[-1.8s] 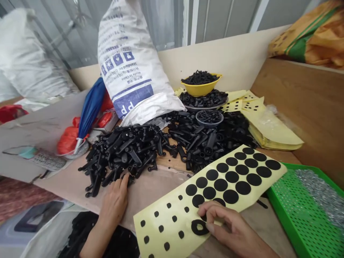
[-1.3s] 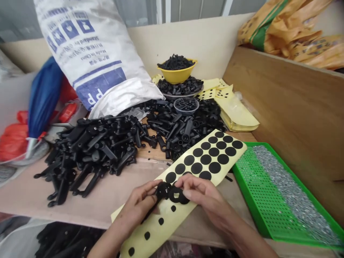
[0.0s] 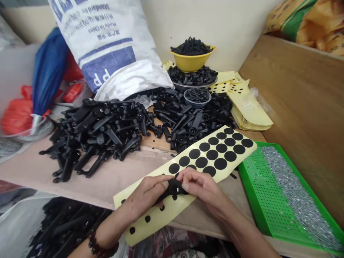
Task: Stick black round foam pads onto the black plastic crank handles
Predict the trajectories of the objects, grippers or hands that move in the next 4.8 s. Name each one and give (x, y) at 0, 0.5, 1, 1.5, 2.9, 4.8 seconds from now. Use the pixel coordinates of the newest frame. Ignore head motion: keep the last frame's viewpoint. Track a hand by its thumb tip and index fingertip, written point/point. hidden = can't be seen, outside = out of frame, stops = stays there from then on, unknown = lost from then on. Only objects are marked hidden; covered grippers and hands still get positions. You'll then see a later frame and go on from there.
left hand: (168, 181)/(176, 179) (171, 187)/(180, 183) (172, 184)/(182, 183) (172, 188)/(176, 186) (182, 228)/(179, 217) (132, 152)/(140, 137)
right hand: (182, 185)/(188, 191) (183, 184)/(190, 190) (181, 186)/(188, 191) (179, 186)/(184, 193) (190, 204)/(188, 202) unknown

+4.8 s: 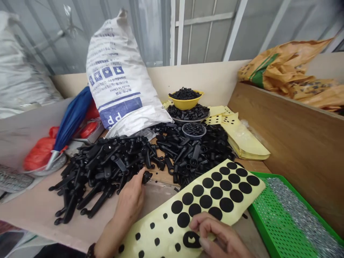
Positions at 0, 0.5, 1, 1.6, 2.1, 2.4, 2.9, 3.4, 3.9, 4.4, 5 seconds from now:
black plastic crank handle: (145, 178) (176, 221) (179, 227) (178, 231) (179, 232) (183, 230) (168, 226) hidden hidden hidden hidden
black round foam pad: hidden (193, 220) (189, 224) (187, 227) (188, 229) (188, 229) (174, 227) hidden hidden hidden hidden
black round foam pad: hidden hidden hidden hidden hidden hidden hidden hidden (190, 235) (186, 225) hidden
left hand: (140, 186)/(148, 170) (176, 213)/(185, 205) (180, 214)/(192, 213) (176, 221)/(187, 217) (183, 223)/(190, 218) (188, 234)/(190, 229) (175, 224)/(176, 222) outside outside/(188, 247) (189, 251)/(188, 228) (161, 203)/(166, 196)

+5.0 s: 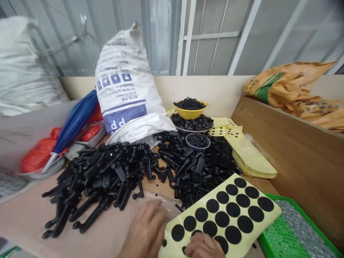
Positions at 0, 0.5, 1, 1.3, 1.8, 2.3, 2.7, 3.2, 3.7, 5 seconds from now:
black plastic crank handle: hidden (166, 188) (164, 210) outside outside outside outside (177, 250) (178, 239) (179, 246)
black round foam pad: hidden hidden outside (182, 245) (192, 236) (191, 239) (196, 238) (192, 238) (188, 238) (188, 242)
left hand: (162, 222)/(168, 214) (157, 187)/(161, 189) (161, 216)/(162, 213) (171, 238)/(171, 237) outside outside outside (185, 245)/(178, 230) (188, 250)/(187, 234) (178, 243)/(187, 236)

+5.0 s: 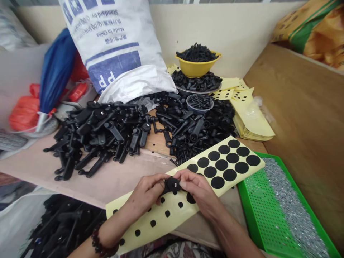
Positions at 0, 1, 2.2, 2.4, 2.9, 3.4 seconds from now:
black plastic crank handle: (165, 186) (164, 191) (164, 192) (163, 190) (162, 192) (169, 210)
black round foam pad: (174, 184) (173, 187) (173, 189) (173, 189) (170, 190) (173, 195)
left hand: (165, 185)/(174, 181) (166, 184)/(174, 183) (167, 187)/(173, 184) (169, 189)/(173, 184) (171, 193)/(175, 184) (173, 206)/(172, 189)
right hand: (180, 184)/(184, 188) (180, 185)/(185, 190) (178, 187)/(183, 192) (177, 187)/(182, 192) (175, 190)/(178, 193) (180, 200)/(175, 188)

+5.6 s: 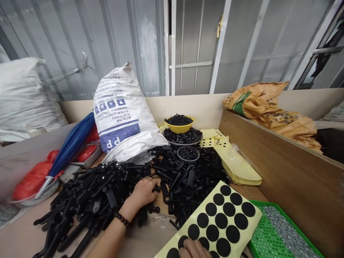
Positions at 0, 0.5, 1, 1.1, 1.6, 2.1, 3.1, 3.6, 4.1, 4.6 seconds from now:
bunch of black crank handles: (144, 206) (145, 205) (142, 228) (143, 229) (142, 223) stops
black plastic crank handle: hidden (141, 226) (141, 226) (141, 226) (141, 226) (141, 226) (138, 218) (163, 255) outside outside
black round foam pad: hidden hidden hidden hidden hidden outside outside (181, 257) outside outside
left hand: (157, 193)/(156, 188) (155, 171)/(153, 166) (162, 189)/(160, 187) (163, 186)/(163, 187) outside outside (146, 226)/(151, 219) outside/(178, 254) outside/(185, 254) outside/(183, 256)

